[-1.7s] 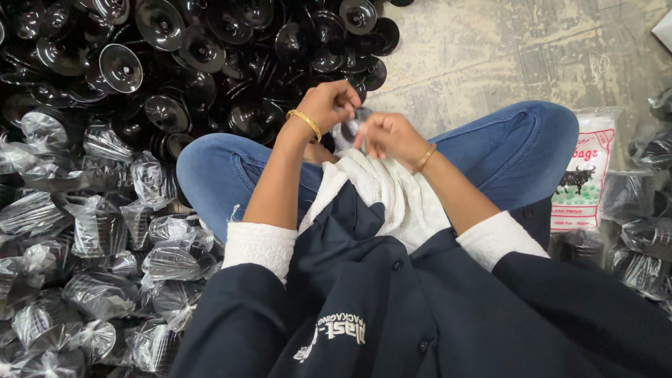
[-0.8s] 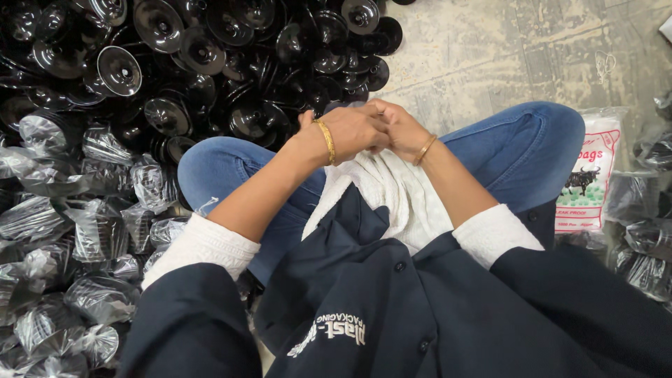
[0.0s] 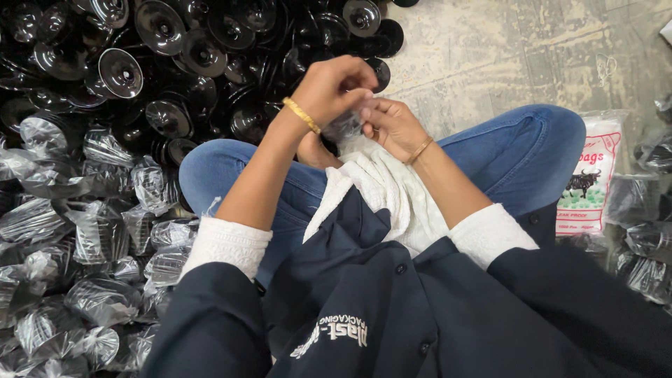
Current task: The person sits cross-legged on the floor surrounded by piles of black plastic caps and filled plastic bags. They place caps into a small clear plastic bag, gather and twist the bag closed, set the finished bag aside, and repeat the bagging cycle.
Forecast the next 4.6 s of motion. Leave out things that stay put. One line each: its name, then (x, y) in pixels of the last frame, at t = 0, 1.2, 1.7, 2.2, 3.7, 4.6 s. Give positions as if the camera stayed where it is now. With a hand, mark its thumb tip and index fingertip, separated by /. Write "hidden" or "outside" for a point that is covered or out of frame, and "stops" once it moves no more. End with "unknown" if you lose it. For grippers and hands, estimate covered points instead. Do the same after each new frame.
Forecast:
clear bag filled with black caps: (346, 124) (372, 101) (379, 100) (377, 110) (387, 102) (371, 137)
left hand: (365, 95)/(368, 82) (366, 89)/(359, 57) (373, 107)/(386, 83) (374, 101)/(369, 95) (366, 90)/(365, 89) (376, 116)/(372, 113)
right hand: (367, 112)/(362, 111) (383, 86)/(374, 79) (387, 102)/(385, 99) (384, 100)/(386, 95) (406, 118)/(415, 115) (389, 120)/(385, 119)

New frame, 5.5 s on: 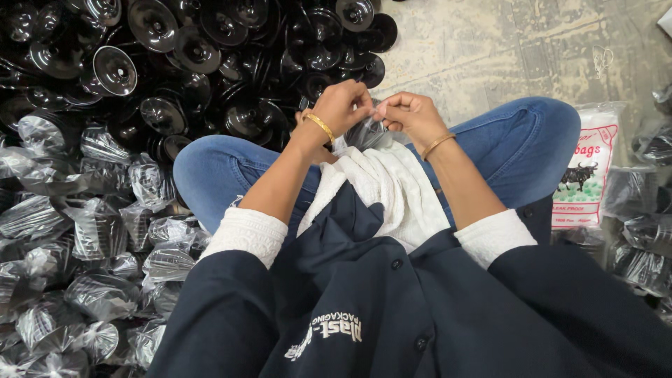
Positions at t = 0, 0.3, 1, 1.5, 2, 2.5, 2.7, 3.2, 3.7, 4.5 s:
pile of loose black caps: (206, 63) (206, 63) (206, 63) (206, 63) (206, 63) (206, 63) (206, 63) (202, 61) (196, 25) (132, 126)
left hand: (369, 110)/(365, 105) (371, 125)/(370, 119) (364, 107)/(368, 109) (364, 119)/(361, 120) (362, 111)/(358, 106) (169, 119)/(169, 111) (228, 161)/(238, 142) (272, 160)/(283, 127) (248, 109)/(254, 71) (351, 126)/(336, 108)
right hand: (383, 108)/(382, 109) (381, 116)/(381, 110) (375, 114)/(372, 112) (376, 125)/(374, 120) (368, 140)/(378, 110) (584, 43)/outside (355, 132)/(330, 94) (319, 120)/(303, 85) (284, 74)/(287, 51) (361, 121)/(380, 105)

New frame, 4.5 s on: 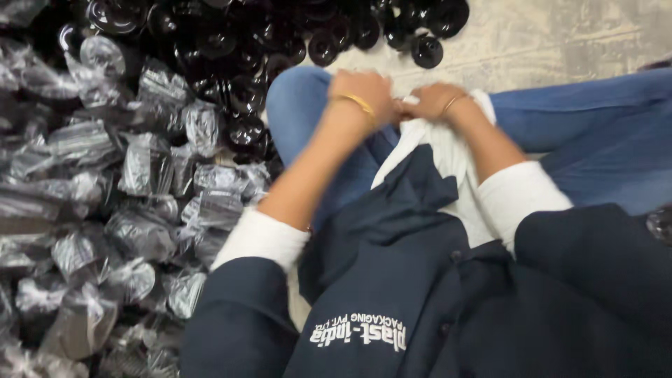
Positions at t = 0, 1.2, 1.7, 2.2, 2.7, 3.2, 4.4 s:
small bunch of black caps: hidden (281, 146) (183, 111) stops
left hand: (393, 107)/(379, 90) (321, 195)/(339, 150) (320, 34)/(323, 19) (412, 164)/(415, 136) (379, 165)/(385, 134) (407, 124)/(404, 107) (420, 12)/outside
right hand: (396, 108)/(413, 97) (439, 88)/(470, 102) (442, 89)/(471, 104) (441, 146)/(459, 148) (544, 103)/(553, 100) (454, 114)/(465, 93) outside

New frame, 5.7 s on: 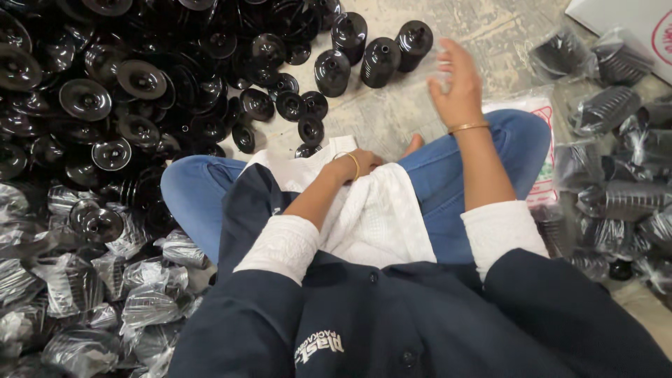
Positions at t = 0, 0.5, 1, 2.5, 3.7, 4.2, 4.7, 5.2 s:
stack of black caps: (332, 72) (332, 72) (332, 72) (332, 72) (346, 92) (351, 89) stops
left hand: (379, 176)/(384, 167) (377, 171)/(371, 170) (373, 169)/(364, 162) (310, 121)/(312, 107) (322, 120)/(314, 90) (322, 127)/(314, 91) stops
right hand: (431, 81)/(444, 39) (416, 91)/(421, 53) (413, 98)/(413, 73) (521, 119)/(512, 109) (509, 130)/(503, 110) (530, 101)/(531, 101) (512, 124)/(511, 108) (528, 101)/(532, 95)

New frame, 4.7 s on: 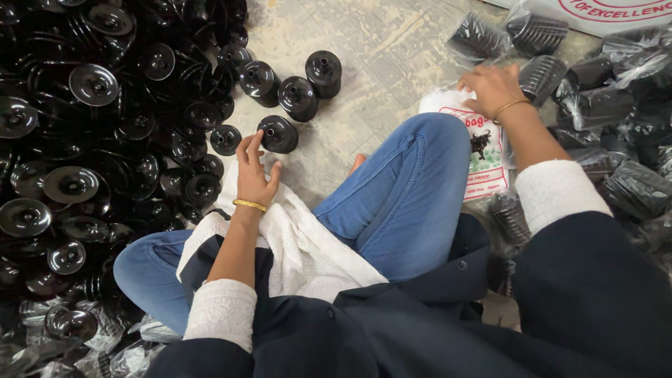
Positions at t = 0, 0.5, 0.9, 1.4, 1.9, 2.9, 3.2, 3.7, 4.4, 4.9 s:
small clear plastic bag: hidden (465, 87) (388, 47) (291, 124) (296, 126) (273, 148) (297, 186) (302, 180) (289, 158) (309, 170)
small clear plastic bag: hidden hidden hidden (160, 155) (207, 213) (176, 234) stops
left hand: (278, 164)/(259, 131) (279, 163)/(261, 131) (249, 146)/(280, 145) (176, 181)/(169, 166) (220, 181)/(232, 187) (278, 148)/(278, 150) (289, 145)/(295, 140) (280, 143)/(286, 134) (235, 134)/(242, 129) (260, 138)/(272, 135)
right hand: (465, 105)/(460, 90) (472, 81)/(475, 74) (412, 46)/(406, 40) (305, 164)/(311, 156) (305, 165)/(312, 158) (283, 207)/(283, 203) (300, 152)/(299, 149) (310, 153)/(310, 153) (342, 198)/(344, 187) (531, 196)/(532, 185)

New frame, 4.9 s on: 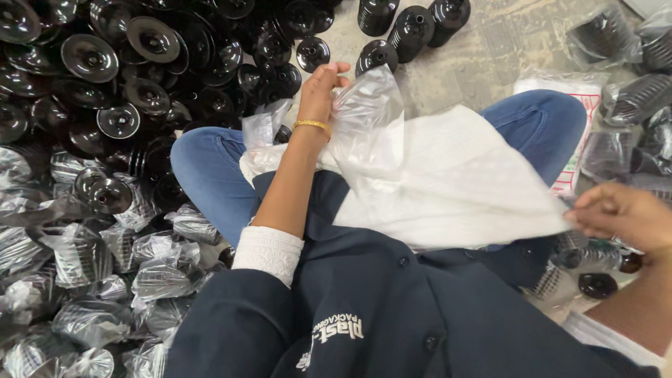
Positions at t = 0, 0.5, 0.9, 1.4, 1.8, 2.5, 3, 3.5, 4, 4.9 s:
stack of black caps: (377, 61) (377, 61) (377, 61) (377, 61) (377, 61) (377, 61) (377, 61) (371, 75) (351, 103) (356, 100)
small clear plastic bag: (368, 121) (362, 137) (368, 136) (368, 125) (366, 107) (413, 134) (383, 102) (361, 105) (357, 105) (349, 99)
left hand: (332, 70)/(344, 72) (333, 78)/(348, 86) (356, 93)/(355, 83) (349, 81)/(355, 80) (342, 78)/(348, 89) (358, 106)/(351, 115) (356, 57)/(349, 60) (358, 75)/(349, 74) (367, 46)/(357, 51) (336, 75)/(337, 65)
right hand: (572, 214)/(575, 204) (369, 108)/(370, 104) (385, 103)/(387, 101) (385, 94)/(382, 93) (389, 97)/(389, 114) (461, 111)/(450, 110) (388, 61)/(389, 62) (394, 74)/(391, 75) (373, 106)/(364, 106) (369, 108)/(379, 115)

